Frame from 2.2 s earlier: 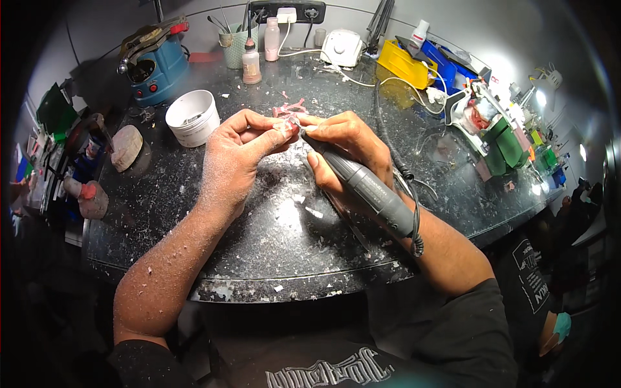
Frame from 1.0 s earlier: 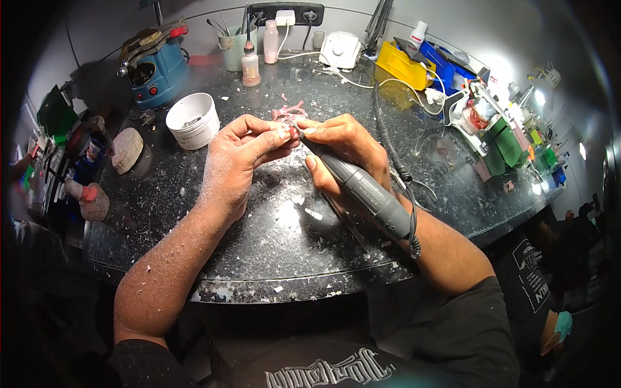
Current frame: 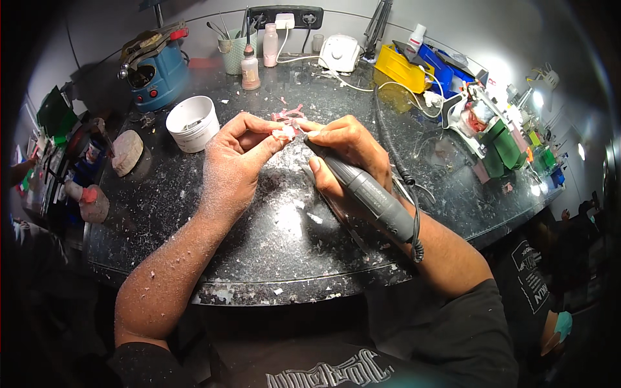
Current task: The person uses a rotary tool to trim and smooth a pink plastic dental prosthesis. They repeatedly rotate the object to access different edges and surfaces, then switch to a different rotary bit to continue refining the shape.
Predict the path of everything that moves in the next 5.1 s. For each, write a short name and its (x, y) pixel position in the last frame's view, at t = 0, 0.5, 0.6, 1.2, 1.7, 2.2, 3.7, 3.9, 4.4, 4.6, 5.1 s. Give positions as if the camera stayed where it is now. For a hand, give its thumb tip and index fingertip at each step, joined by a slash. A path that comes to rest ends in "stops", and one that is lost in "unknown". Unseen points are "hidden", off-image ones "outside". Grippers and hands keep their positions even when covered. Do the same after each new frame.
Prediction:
dark gray rotary tool: (365, 191) (360, 192) (364, 192) (361, 191) (356, 198) (356, 193) (357, 194) (357, 191) (353, 178) (356, 172) (361, 169)
pink dental prosthesis: (286, 133) (284, 133) (286, 133) (284, 133) (285, 134) (286, 132) (285, 135) (285, 134) (301, 157) (294, 147) (304, 137)
left hand: (281, 138)/(277, 132) (281, 138)/(277, 132) (281, 139)/(277, 132) (281, 138)/(277, 133) (280, 137)/(277, 134) (281, 136)/(277, 132) (281, 137)/(278, 131) (281, 136)/(276, 131) (302, 162)/(301, 148) (290, 144)/(284, 134) (292, 138)/(296, 132)
right hand: (314, 161)/(313, 141) (311, 164)/(310, 144) (312, 163)/(310, 143) (311, 165)/(310, 144) (305, 174)/(306, 145) (305, 172)/(308, 142) (307, 170)/(309, 142) (310, 163)/(311, 138) (303, 158)/(312, 125) (303, 156)/(312, 125) (307, 147)/(318, 121)

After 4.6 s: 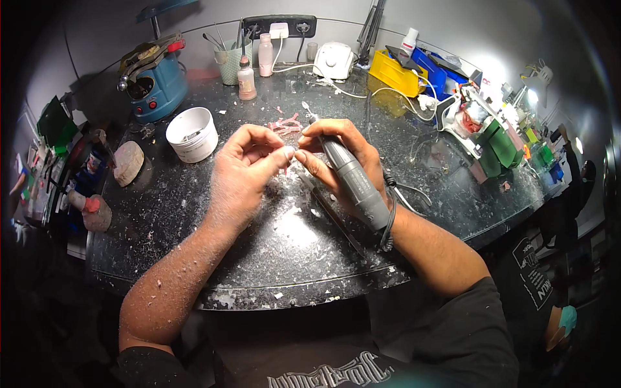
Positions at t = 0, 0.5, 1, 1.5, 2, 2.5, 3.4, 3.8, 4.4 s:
dark gray rotary tool: (352, 178) (357, 174) (361, 167) (368, 181) (371, 182) (371, 182) (368, 184) (368, 185) (361, 191)
pink dental prosthesis: (292, 155) (301, 145) (292, 139) (291, 137) (292, 139) (292, 140) stops
left hand: (288, 152)/(281, 142) (289, 146)/(293, 141) (286, 148)/(282, 145) (287, 152)/(280, 150) (288, 155)/(279, 152) (289, 156)/(278, 155) (286, 155)/(277, 156) (286, 155)/(278, 155) (286, 155)/(282, 153)
right hand: (300, 163)/(308, 133) (304, 155)/(314, 129) (311, 144)/(317, 113) (315, 155)/(322, 134) (314, 156)/(322, 136) (314, 157)/(322, 138) (313, 160)/(320, 140) (311, 161)/(319, 141) (307, 164)/(311, 143)

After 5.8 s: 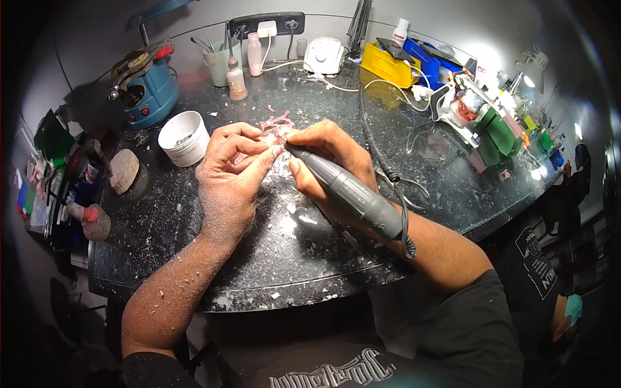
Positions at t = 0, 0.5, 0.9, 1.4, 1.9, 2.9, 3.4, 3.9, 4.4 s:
dark gray rotary tool: (348, 190) (347, 192) (349, 190) (344, 190) (357, 171) (346, 181) (359, 176) (346, 195) (345, 198)
left hand: (275, 155)/(268, 152) (274, 154)/(267, 151) (273, 152)/(266, 149) (274, 153)/(266, 150) (272, 153)/(262, 149) (275, 148)/(272, 126) (270, 146)/(264, 124) (268, 148)/(260, 126) (273, 153)/(262, 122)
right hand: (292, 168)/(293, 143) (293, 167)/(294, 143) (296, 164)/(296, 141) (292, 170)/(291, 142) (292, 158)/(302, 123) (297, 154)/(298, 128) (301, 153)/(303, 124) (292, 173)/(290, 144) (289, 178)/(289, 147)

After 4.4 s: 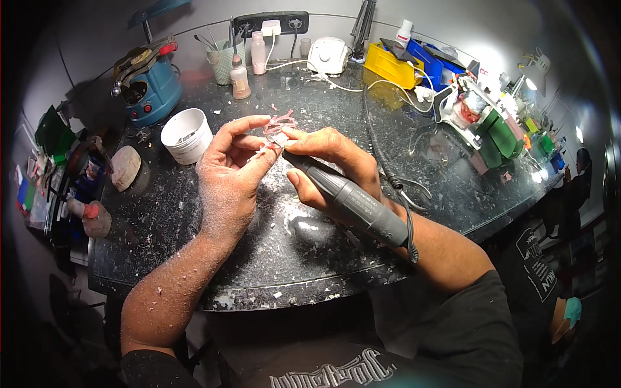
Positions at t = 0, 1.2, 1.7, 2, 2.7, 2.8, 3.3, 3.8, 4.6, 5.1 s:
left hand: (276, 152)/(265, 120) (273, 157)/(270, 121) (272, 158)/(271, 122) (276, 153)/(269, 121) (277, 155)/(269, 123) (277, 155)/(269, 123) (275, 156)/(270, 123) (274, 146)/(262, 113) (283, 160)/(279, 116) (274, 147)/(279, 113)
right hand: (291, 177)/(293, 146) (292, 181)/(292, 149) (291, 181)/(291, 149) (296, 174)/(295, 145) (296, 175)/(293, 148) (295, 176)/(293, 148) (294, 177)/(291, 150) (296, 163)/(302, 127) (307, 164)/(309, 152) (307, 157)/(314, 145)

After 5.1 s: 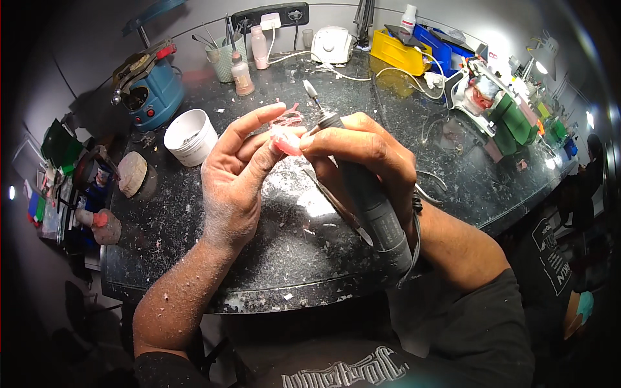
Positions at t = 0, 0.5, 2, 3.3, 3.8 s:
dark gray rotary tool: (367, 197) (382, 195) (377, 197) (373, 202) (371, 207)
left hand: (276, 145)/(280, 109) (271, 144)/(287, 116) (272, 144)/(281, 134) stops
right hand: (312, 155)/(317, 142) (312, 166)/(320, 130) (307, 174)/(310, 142) (299, 177)/(303, 146) (302, 176)/(304, 148)

